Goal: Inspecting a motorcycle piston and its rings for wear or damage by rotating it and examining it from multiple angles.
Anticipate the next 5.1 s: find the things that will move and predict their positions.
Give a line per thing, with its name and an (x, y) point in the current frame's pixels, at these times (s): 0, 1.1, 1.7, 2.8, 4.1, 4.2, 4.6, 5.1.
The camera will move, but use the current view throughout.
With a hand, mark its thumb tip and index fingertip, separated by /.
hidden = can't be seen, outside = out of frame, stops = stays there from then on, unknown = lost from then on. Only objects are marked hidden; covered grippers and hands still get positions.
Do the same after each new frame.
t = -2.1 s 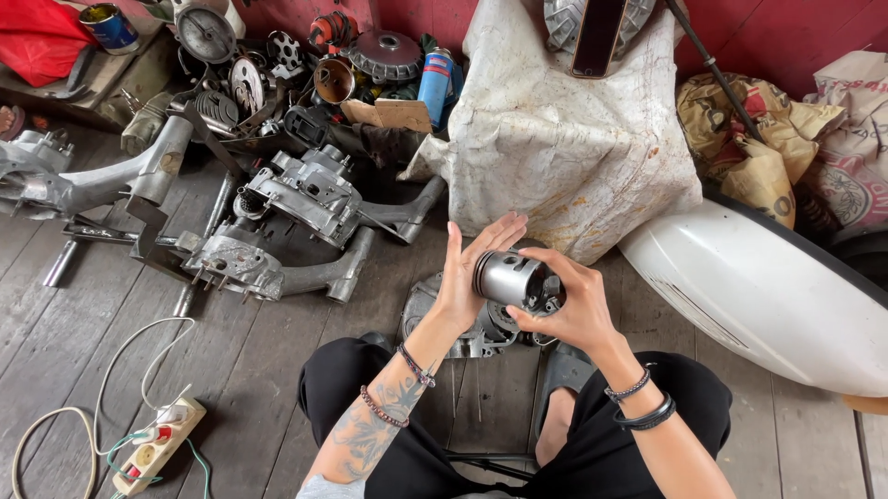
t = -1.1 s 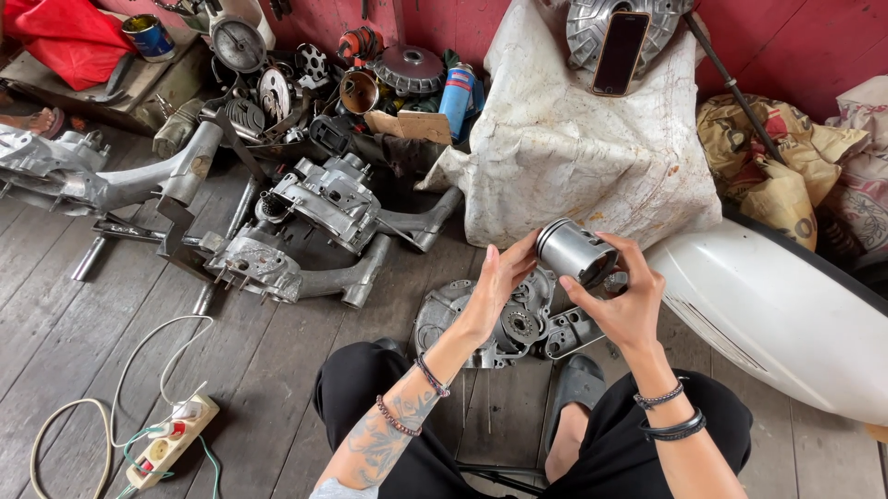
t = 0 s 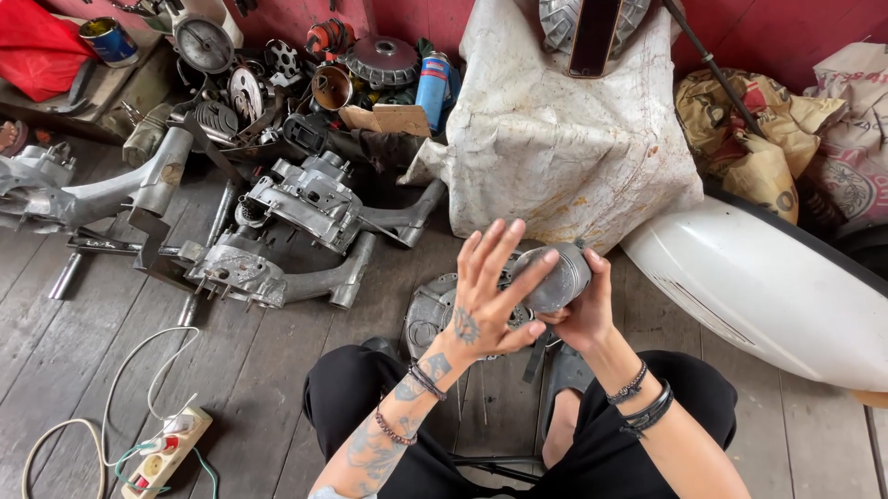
silver motorcycle piston: (554, 277) (547, 287) (546, 281) (544, 274) (509, 267) (504, 264) (506, 267) (511, 272)
dark grey sandpaper strip: (534, 358) (526, 359) (526, 365) (527, 363) (550, 257) stops
left hand: (543, 332)/(553, 256) (562, 320)/(534, 256) (537, 316)/(526, 280) (536, 297)/(508, 254) (533, 273)/(517, 234) (527, 270)/(512, 231) (524, 275)/(516, 238) (520, 282)/(522, 242)
right hand: (593, 249)/(545, 276) (586, 259)/(542, 260) (593, 278)/(525, 274) (592, 289)/(520, 279) (554, 264)/(554, 258) (544, 274)/(544, 269) (547, 269)/(548, 269) (547, 267)/(550, 267)

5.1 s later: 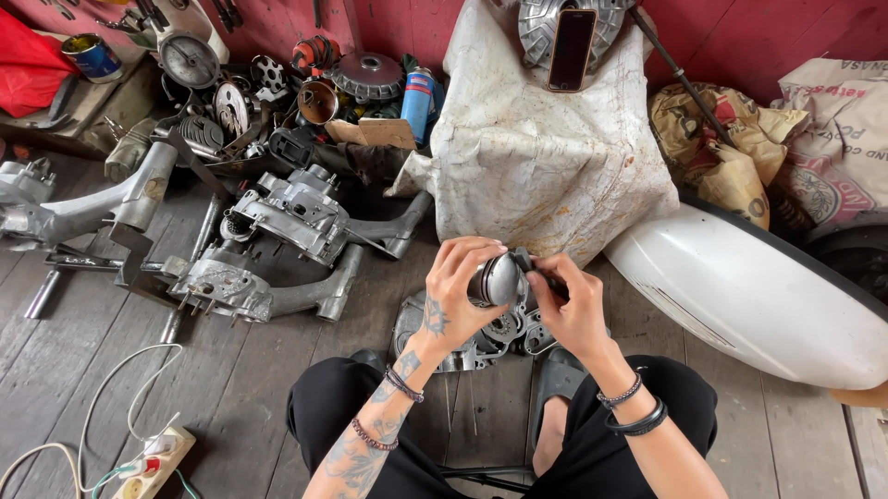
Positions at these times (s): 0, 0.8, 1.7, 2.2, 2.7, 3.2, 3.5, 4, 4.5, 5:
dark grey sandpaper strip: (533, 269) (524, 298) (528, 279) (535, 271) (534, 267) (528, 275) (526, 276) (529, 270) (533, 267) (539, 264)
left hand: (503, 290)/(504, 250) (500, 294)/(502, 251) (507, 293)/(504, 252) (510, 293)/(501, 253) (514, 294)/(505, 254) (510, 293)/(497, 250) (506, 291)/(494, 250) (511, 291)/(493, 254) (520, 300)/(506, 258) (522, 292)/(513, 254)
right hand: (530, 275)/(533, 275) (512, 300)/(520, 303) (524, 281)/(527, 284) (527, 273)/(531, 276) (527, 270)/(529, 273) (523, 279)/(527, 282) (522, 279)/(526, 282) (527, 280)/(530, 282) (532, 269)/(533, 269) (524, 286)/(532, 249)

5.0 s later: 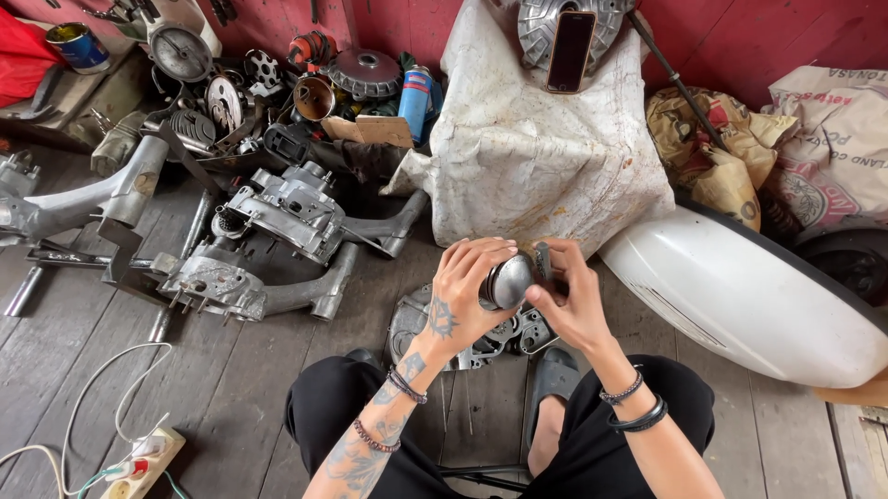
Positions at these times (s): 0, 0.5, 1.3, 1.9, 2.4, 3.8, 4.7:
silver motorcycle piston: (506, 280) (514, 292) (523, 293) (522, 294) (520, 297) (535, 321) (547, 330)
dark grey sandpaper strip: (542, 263) (555, 275) (555, 284) (554, 283) (562, 283) (584, 295) (590, 274)
left hand: (526, 292)/(518, 254) (537, 302)/(527, 263) (537, 302)/(532, 267) (539, 300)/(535, 268) (543, 305)/(536, 270) (558, 361)/(548, 275) (574, 367)/(554, 281)
right hand: (528, 286)/(536, 249) (523, 284)/(525, 269) (512, 301)/(529, 271) (520, 291)/(534, 277) (532, 277)/(534, 281) (590, 300)/(511, 288) (570, 280)/(521, 299)

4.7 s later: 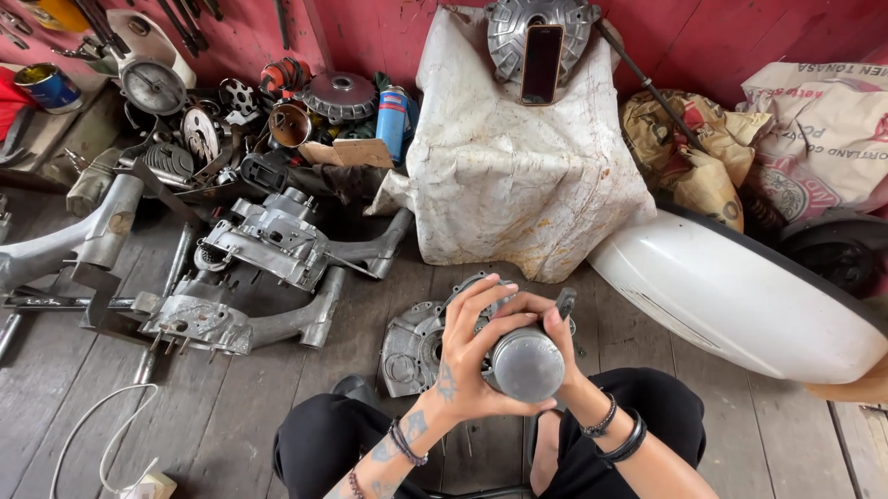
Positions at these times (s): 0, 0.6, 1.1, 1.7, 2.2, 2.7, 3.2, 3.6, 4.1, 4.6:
silver motorcycle piston: (526, 365) (481, 332) (481, 338) (480, 326) (484, 335) (488, 335) (481, 324) stops
dark grey sandpaper strip: (566, 302) (524, 304) (518, 318) (508, 354) (515, 327) (519, 325) (501, 351) (497, 350) (511, 325) (508, 312)
left hand: (554, 404)/(529, 314) (515, 365)/(494, 302) (509, 367)/(499, 307) (507, 356)/(497, 300) (512, 362)/(503, 306) (513, 364)/(507, 308) (507, 352)/(499, 300) (505, 351)/(500, 301) (507, 353)/(501, 302) (501, 344)/(500, 298)
right hand: (546, 311)/(499, 330) (534, 308)/(531, 302) (516, 323)/(517, 324) (502, 346)/(510, 345) (513, 328)/(516, 329) (512, 330)/(519, 332) (501, 346)/(508, 345) (500, 345)/(507, 344) (508, 329)/(513, 330) (509, 319)/(514, 322)

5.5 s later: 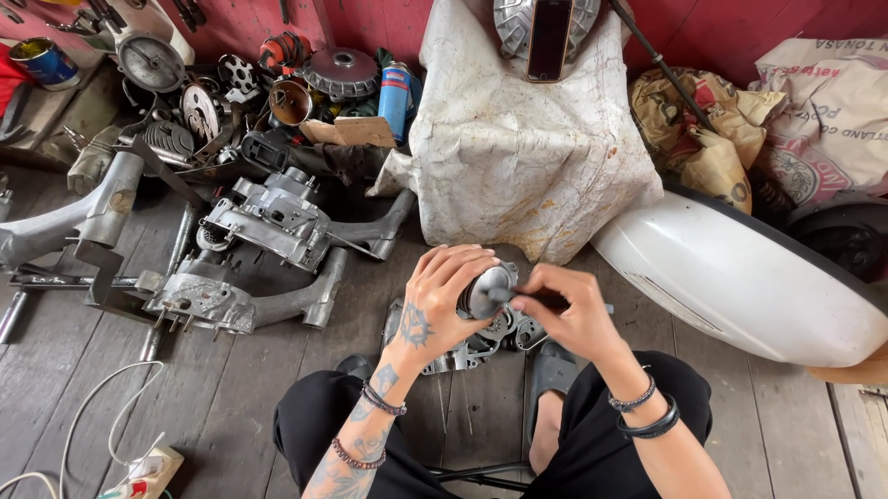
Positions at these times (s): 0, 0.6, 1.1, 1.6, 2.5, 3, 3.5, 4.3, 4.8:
silver motorcycle piston: (484, 291) (483, 290) (488, 293) (507, 300) (523, 299) (520, 302) (513, 307) (517, 290) (523, 288)
dark grey sandpaper strip: (509, 295) (509, 294) (535, 262) (544, 288) (591, 294) (586, 294) (577, 303) (566, 307) (570, 297)
left hand: (497, 306)/(499, 262) (507, 310)/(498, 263) (518, 322)/(493, 264) (485, 304)/(509, 263) (498, 354)/(500, 283) (521, 348)/(497, 301) (513, 334)/(489, 312) (500, 309)/(493, 300) (509, 315)/(495, 295)
right hand: (508, 298)/(518, 302) (510, 296)/(519, 299) (534, 273)/(518, 266) (495, 325)/(497, 273) (528, 334)/(517, 259) (524, 334)/(510, 265) (513, 341)/(504, 271) (501, 317)/(513, 254) (506, 316)/(515, 257)

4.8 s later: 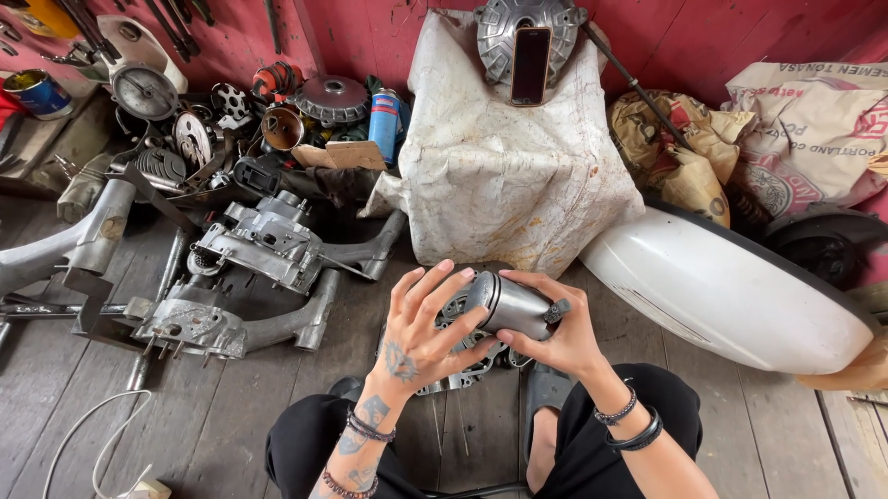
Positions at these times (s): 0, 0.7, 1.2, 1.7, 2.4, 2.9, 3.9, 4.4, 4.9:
silver motorcycle piston: (511, 305) (512, 305) (513, 305) (513, 304) (517, 303) (511, 334) (523, 299) stops
dark grey sandpaper strip: (556, 312) (557, 312) (561, 313) (559, 314) (571, 284) (541, 288) (576, 269) stops
left hand: (499, 331)/(484, 313) (500, 329)/(490, 310) (501, 328)/(483, 317) (502, 327)/(487, 312) (504, 330)/(485, 309) (510, 366)/(502, 296) (497, 330)/(494, 314) (499, 326)/(501, 322) (499, 324)/(499, 325)
right hand: (496, 333)/(502, 275) (496, 333)/(505, 276) (499, 332)/(505, 273) (496, 331)/(505, 274) (526, 314)/(509, 276) (548, 308)/(488, 304) (557, 297)/(526, 275) (556, 294)/(523, 271) (552, 289)/(525, 277)

